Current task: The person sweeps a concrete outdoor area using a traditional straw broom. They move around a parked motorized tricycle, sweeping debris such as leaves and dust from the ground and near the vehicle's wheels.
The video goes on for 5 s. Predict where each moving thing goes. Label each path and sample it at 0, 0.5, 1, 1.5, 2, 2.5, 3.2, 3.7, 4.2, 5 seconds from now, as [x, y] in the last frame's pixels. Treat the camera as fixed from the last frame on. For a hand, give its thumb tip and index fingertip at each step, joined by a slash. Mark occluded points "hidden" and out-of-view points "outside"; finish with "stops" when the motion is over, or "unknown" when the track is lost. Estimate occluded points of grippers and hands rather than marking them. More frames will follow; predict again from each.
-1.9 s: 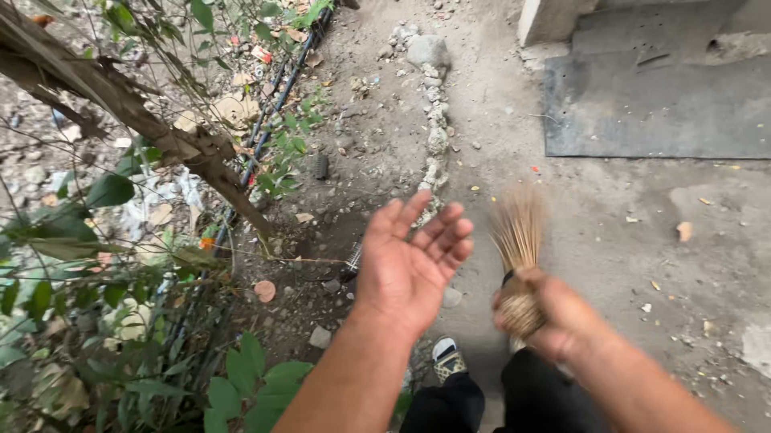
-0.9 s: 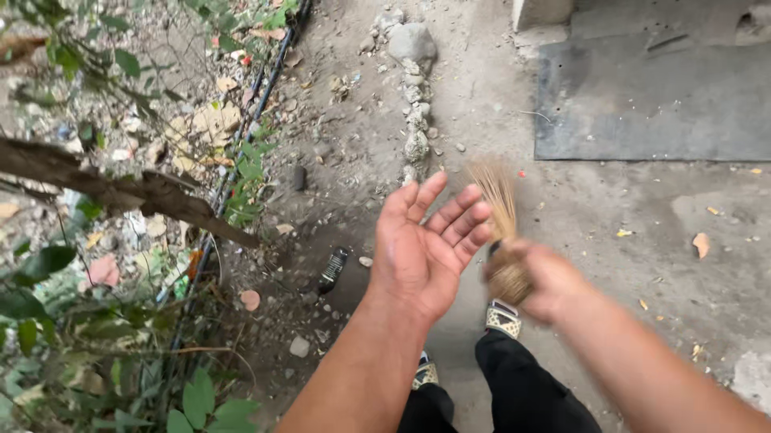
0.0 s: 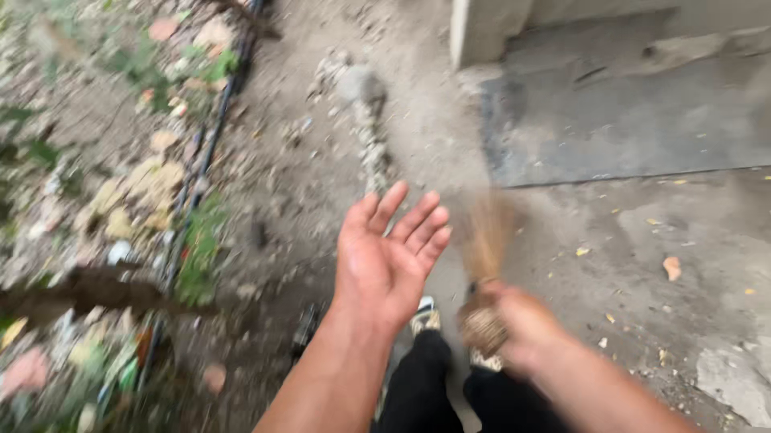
straw broom: [487, 269] [434, 233] [450, 188] [461, 142] [564, 138] outside [670, 215] [737, 300] [718, 398] outside
left hand: [371, 197]/[405, 186] [307, 116]/[344, 113] [359, 84]/[396, 87] [382, 64]/[409, 70] [507, 3]/[529, 17] outside outside/[631, 5] [699, 38]/[721, 70] outside outside
right hand: [487, 284]/[477, 286] [425, 250]/[416, 257] [446, 197]/[438, 205] [464, 147]/[453, 151] [565, 149]/[550, 158] [731, 206]/[721, 206] [646, 233]/[626, 231] [721, 311]/[697, 309] outside/[728, 432] outside

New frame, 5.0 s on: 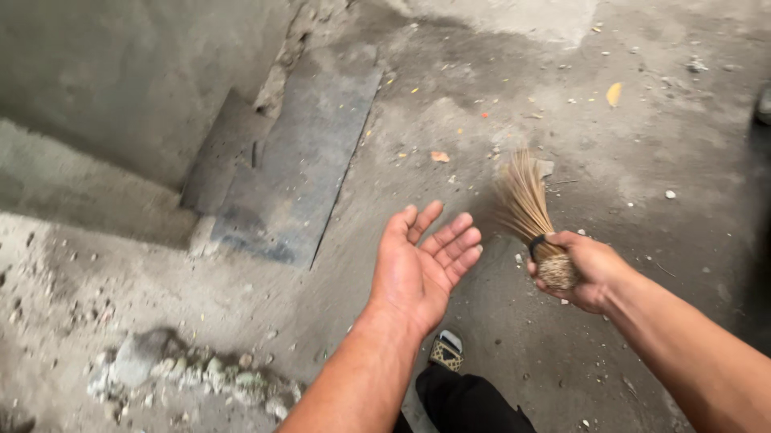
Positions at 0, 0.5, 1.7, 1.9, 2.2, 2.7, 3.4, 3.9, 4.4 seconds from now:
straw broom: [535, 224] [551, 209] [527, 237] [541, 155] [571, 247] [601, 232] [683, 193] [763, 235] [690, 186]
left hand: [410, 212]/[440, 207] [560, 232]/[567, 260] [516, 226]/[512, 239] [538, 180]/[529, 191] [557, 244]/[551, 255] [594, 231]/[592, 243] [688, 201]/[678, 213] [766, 225]/[757, 238] [683, 169]/[677, 182]
right hand: [549, 233]/[536, 243] [572, 244]/[542, 247] outside outside outside outside outside outside outside

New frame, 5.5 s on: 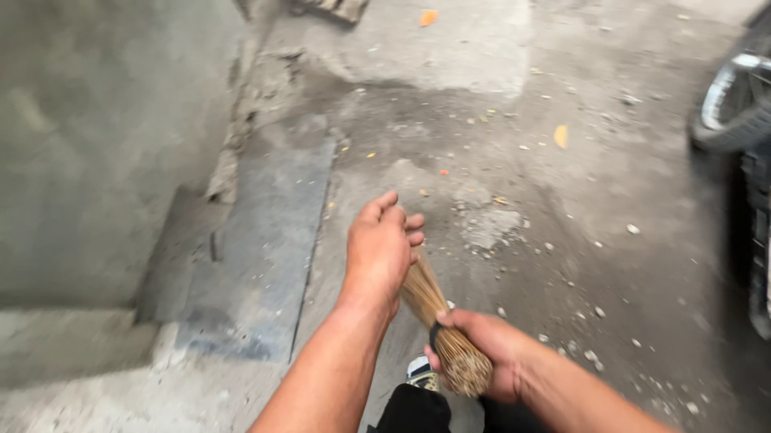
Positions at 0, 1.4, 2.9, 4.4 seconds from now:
straw broom: [431, 315] [587, 217] [640, 148] [707, 182]
left hand: [398, 214]/[397, 197] [484, 113]/[481, 116] [500, 124]/[496, 130] [562, 106]/[555, 114]
right hand: [445, 318]/[439, 337] [627, 212]/[612, 229] [639, 166]/[634, 175] [711, 210]/[699, 224]

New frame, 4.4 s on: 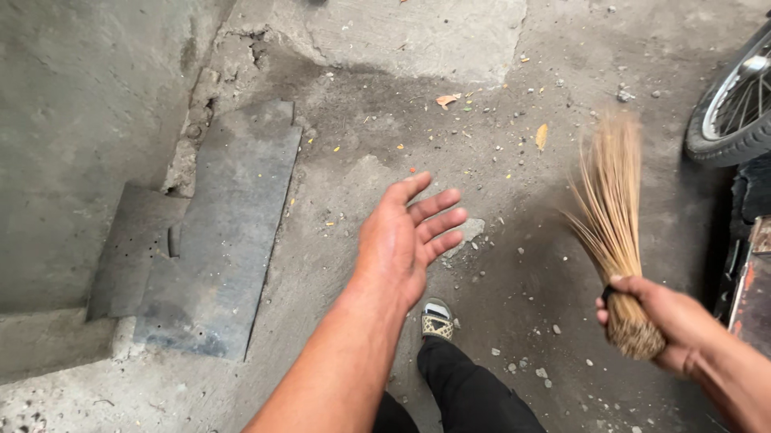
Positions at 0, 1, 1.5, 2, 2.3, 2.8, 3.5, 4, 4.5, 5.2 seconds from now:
straw broom: [619, 244] [305, 317] [239, 283] [220, 260] [202, 238] [134, 192] [282, 128] [321, 132] [239, 115] [119, 125]
left hand: [413, 184]/[426, 178] [177, 244]/[214, 229] [41, 268]/[91, 248] outside/[32, 297] outside/[10, 247] outside/[33, 198] [52, 109]/[95, 108] [100, 70]/[141, 75] [51, 53]/[99, 60] outside/[27, 58]
right hand: [616, 280]/[606, 289] [301, 305]/[305, 312] [243, 312]/[251, 321] [219, 276]/[222, 281] [214, 220]/[214, 233] [162, 179]/[170, 190] [309, 111]/[312, 123] [343, 118]/[337, 140] [245, 123]/[246, 141] [132, 125]/[130, 139]

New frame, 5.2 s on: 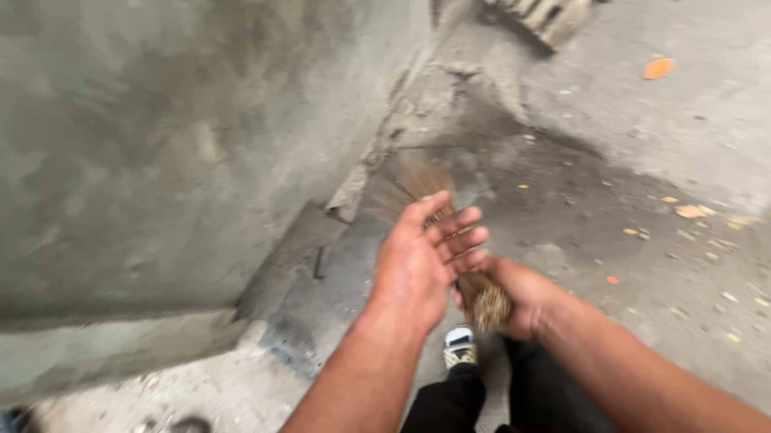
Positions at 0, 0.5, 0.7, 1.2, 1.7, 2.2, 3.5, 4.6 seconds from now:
straw broom: [455, 250] [614, 203] [623, 210] [738, 177] [755, 136] [642, 90] outside outside
left hand: [430, 201]/[447, 195] [488, 157]/[495, 160] [570, 111]/[574, 120] [673, 60]/[661, 78] [671, 22]/[660, 44] outside outside outside
right hand: [473, 258]/[463, 270] [608, 213]/[598, 223] [630, 230]/[616, 241] [724, 192]/[708, 204] [741, 143]/[727, 152] [649, 88]/[633, 97] outside/[740, 11] outside

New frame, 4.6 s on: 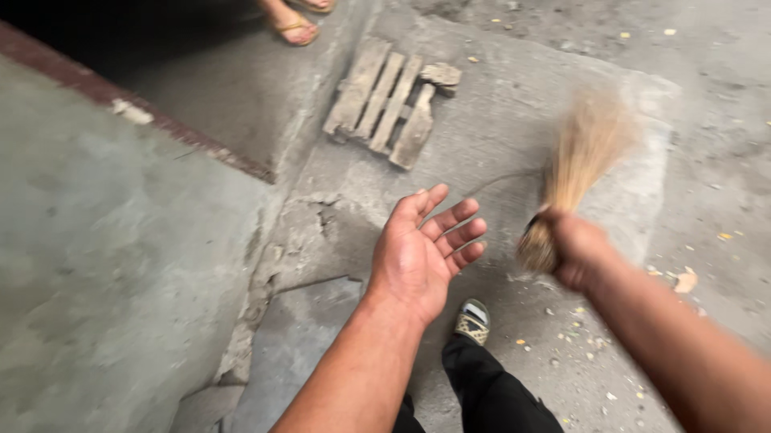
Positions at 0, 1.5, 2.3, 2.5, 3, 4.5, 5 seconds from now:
straw broom: [566, 186] [618, 403] outside outside outside outside [747, 410]
left hand: [422, 194]/[445, 188] [626, 321]/[639, 317] outside outside outside outside [697, 428]/[691, 419]
right hand: [543, 208]/[534, 216] outside outside outside outside outside outside

